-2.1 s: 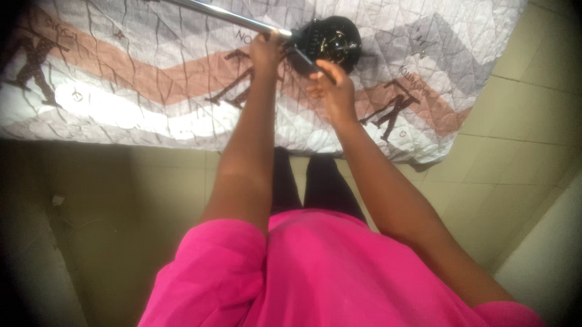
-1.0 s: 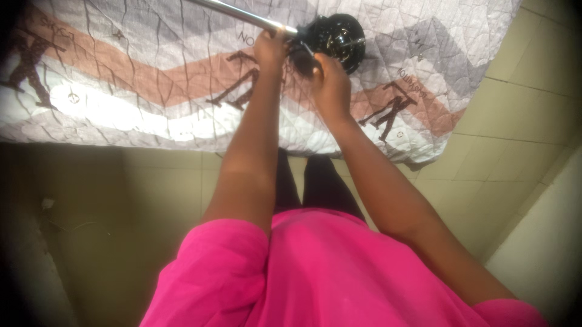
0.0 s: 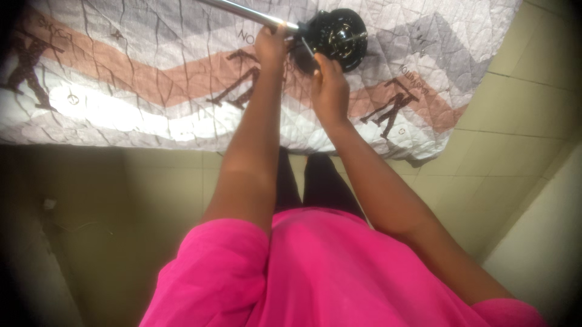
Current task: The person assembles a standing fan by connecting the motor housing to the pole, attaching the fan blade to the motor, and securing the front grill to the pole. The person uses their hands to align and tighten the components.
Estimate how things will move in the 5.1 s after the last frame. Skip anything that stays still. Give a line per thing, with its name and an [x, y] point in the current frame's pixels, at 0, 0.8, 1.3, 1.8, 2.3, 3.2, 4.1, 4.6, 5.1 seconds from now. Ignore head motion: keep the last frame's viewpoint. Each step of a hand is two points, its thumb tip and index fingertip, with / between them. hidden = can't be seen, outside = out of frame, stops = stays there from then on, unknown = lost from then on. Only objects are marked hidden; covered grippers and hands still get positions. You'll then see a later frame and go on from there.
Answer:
black fan motor housing: [334, 40] [336, 39] [336, 37] [339, 33] [335, 38] [340, 33] [343, 29] stops
chrome and black fan pole: [238, 10] [237, 9] [231, 5] [232, 1] [233, 6] [231, 1] stops
black-handled screwdriver: [311, 51] [306, 50] [307, 47] [311, 59] [314, 70] [315, 44] stops
left hand: [282, 25]/[281, 28] [283, 23]/[281, 24] [289, 28]/[276, 22] [303, 40]/[302, 44] [301, 41]/[303, 46] [283, 32]/[286, 25] [281, 25]/[288, 22] [283, 26]/[288, 23] [288, 28]/[295, 25]
right hand: [316, 70]/[317, 54] [309, 61]/[312, 54] [306, 69]/[309, 62] [306, 57]/[308, 50] [327, 63]/[310, 72] [320, 50]/[323, 45] [319, 49]/[319, 46] [314, 55]/[317, 55] [318, 46]/[324, 46]

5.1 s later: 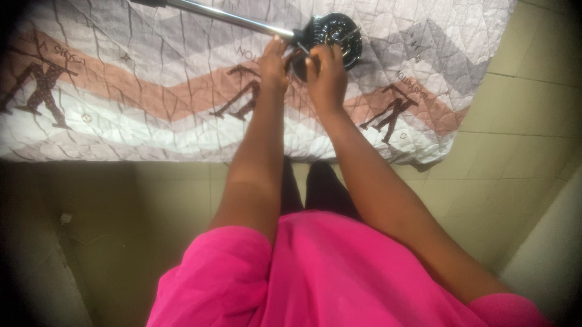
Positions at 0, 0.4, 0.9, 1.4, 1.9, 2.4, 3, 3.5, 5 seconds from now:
black fan motor housing: [333, 39] [333, 40] [333, 41] [331, 46] [329, 51] [329, 52] [328, 62] stops
chrome and black fan pole: [229, 17] [229, 19] [229, 20] [229, 22] [228, 27] [226, 28] [230, 42] stops
black-handled screwdriver: [306, 53] [306, 54] [308, 55] [318, 66] [329, 72] [337, 75] [355, 87] [392, 104] [409, 87]
left hand: [282, 42]/[289, 39] [280, 42]/[285, 40] [276, 41]/[282, 38] [292, 42]/[294, 49] [293, 52]/[291, 58] [287, 53]/[288, 59] [286, 66]/[285, 66] [309, 69]/[306, 69] [386, 112]/[382, 110]
right hand: [310, 58]/[315, 57] [312, 55]/[316, 58] [316, 69]/[312, 62] [318, 77]/[318, 66] [329, 83]/[331, 71] [338, 87]/[340, 75] [362, 98]/[356, 85] [397, 106]/[388, 91] [413, 81]/[410, 80]

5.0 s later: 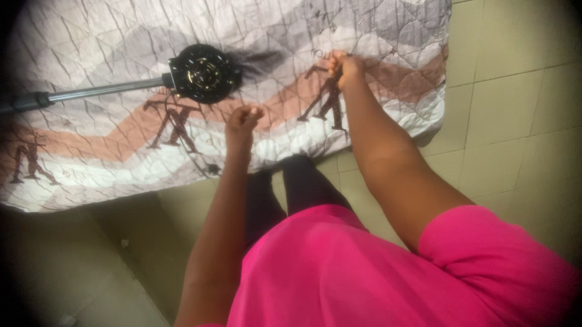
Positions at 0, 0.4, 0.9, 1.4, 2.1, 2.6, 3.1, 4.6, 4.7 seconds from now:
black fan motor housing: [204, 74] [204, 74] [204, 74] [204, 74] [204, 74] [204, 74] [198, 74] [203, 86] [203, 88]
chrome and black fan pole: [105, 89] [105, 89] [105, 89] [105, 89] [105, 89] [105, 89] [108, 91] [119, 91] [120, 91]
black-handled screwdriver: [336, 62] [329, 53] [322, 51] [345, 21] [282, 84] [250, 56] [201, 31] [161, 84] [161, 85]
left hand: [256, 111]/[258, 108] [253, 94]/[264, 95] [254, 105]/[263, 106] [255, 103]/[265, 106] [220, 124]/[229, 123] [193, 109]/[197, 107] [160, 82]/[169, 77] [102, 76]/[123, 85] [103, 76]/[122, 85]
right hand: [336, 53]/[333, 53] [325, 58]/[323, 49] [319, 58]/[318, 50] [331, 28]/[337, 18] [270, 86]/[273, 94] [233, 53]/[229, 46] [195, 47]/[192, 45] [171, 96]/[172, 82] [172, 97]/[173, 85]

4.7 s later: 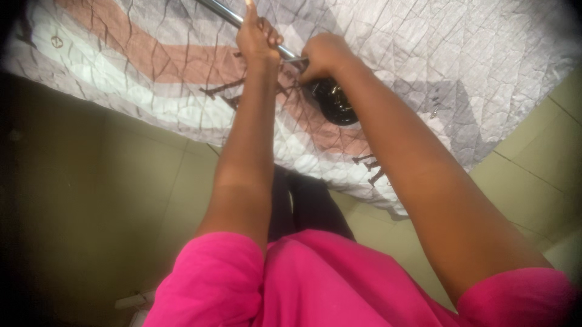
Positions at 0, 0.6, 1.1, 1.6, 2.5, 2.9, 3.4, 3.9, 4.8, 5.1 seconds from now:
black fan motor housing: [336, 97] [336, 100] [336, 99] [335, 104] [337, 99] [334, 107] [342, 99] [338, 106] [331, 115] [334, 115]
black-handled screwdriver: [299, 62] [299, 64] [301, 63] [299, 68] [301, 64] [299, 66] [304, 64] [301, 68] [296, 78] [297, 77]
left hand: outside/[256, 25] outside/[255, 20] [250, 4]/[254, 20] outside/[256, 15] outside/[255, 13] outside/[253, 20] [250, 0]/[249, 22] outside/[251, 18] [248, 9]/[248, 32] [250, 11]/[249, 28]
right hand: [303, 83]/[308, 69] [301, 83]/[310, 70] [301, 82]/[306, 71] [300, 82]/[311, 70] [301, 79]/[315, 64] [299, 85]/[307, 75] [306, 85]/[308, 76] [303, 84]/[314, 74] [297, 97]/[307, 82] [299, 98]/[307, 87]

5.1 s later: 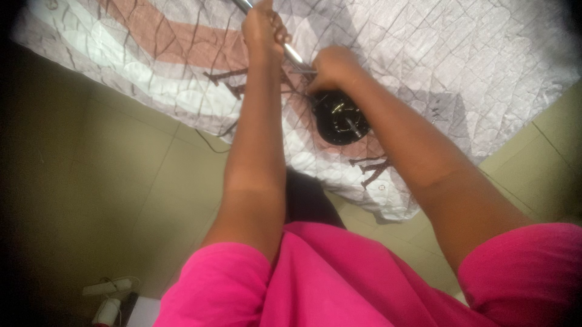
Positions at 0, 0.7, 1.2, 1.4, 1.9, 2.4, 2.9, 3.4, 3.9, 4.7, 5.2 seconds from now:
black fan motor housing: [340, 115] [350, 131] [365, 123] [366, 122] [356, 135] stops
chrome and black fan pole: [248, 10] [257, 34] [255, 34] [257, 33] [235, 39] stops
black-handled screwdriver: [309, 73] [350, 96] [359, 82] [371, 79] [407, 142] hidden hidden hidden [490, 202] [478, 222] [467, 241]
black power cord with plug: [215, 142] [293, 114] [303, 116] [308, 111] [292, 105] [290, 152] [309, 188] [338, 237] [409, 256] [419, 261] [399, 258]
left hand: outside/[267, 16] [255, 2]/[254, 21] [251, 11]/[254, 23] [257, 22]/[256, 25] [290, 122]/[278, 103] [294, 159]/[286, 146] [258, 235]/[247, 238] [330, 221]/[314, 216] [288, 244]/[256, 261] [320, 213]/[296, 218] [332, 220]/[312, 227]
right hand: [309, 94]/[317, 84] [349, 112]/[347, 105] [355, 102]/[352, 95] [360, 91]/[356, 82] [399, 137]/[398, 131] [306, 170]/[297, 154] [398, 125]/[396, 119] [334, 248]/[334, 236] [475, 196]/[474, 193] [480, 222]/[472, 213] [415, 234]/[443, 222]

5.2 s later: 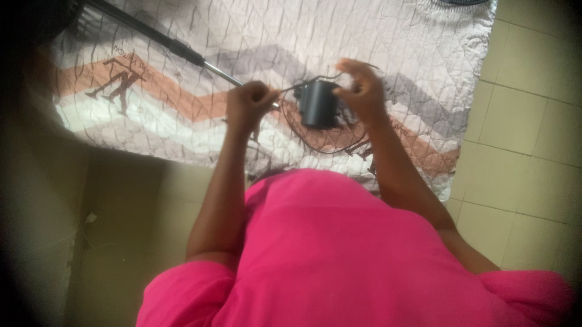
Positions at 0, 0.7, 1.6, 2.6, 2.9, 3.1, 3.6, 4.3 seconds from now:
black-handled screwdriver: [364, 73] [387, 85] [375, 61] [347, 96] [339, 105] hidden hidden hidden
black power cord with plug: [311, 81] [322, 61] [305, 53] [320, 59] [273, 59] [263, 68] [289, 105] [274, 84]
left hand: [277, 91]/[269, 102] [243, 100]/[236, 113] [225, 94]/[229, 103] [294, 100]/[295, 88] [215, 53]/[235, 46] [210, 45]/[235, 32] [293, 104]/[291, 94] [255, 70]/[269, 81]
right hand: [336, 89]/[340, 68] [394, 48]/[392, 53] [359, 32]/[358, 46] [297, 101]/[298, 96] [308, 93]/[313, 97] [296, 106]/[303, 112] [299, 95]/[294, 90] [343, 45]/[345, 47]

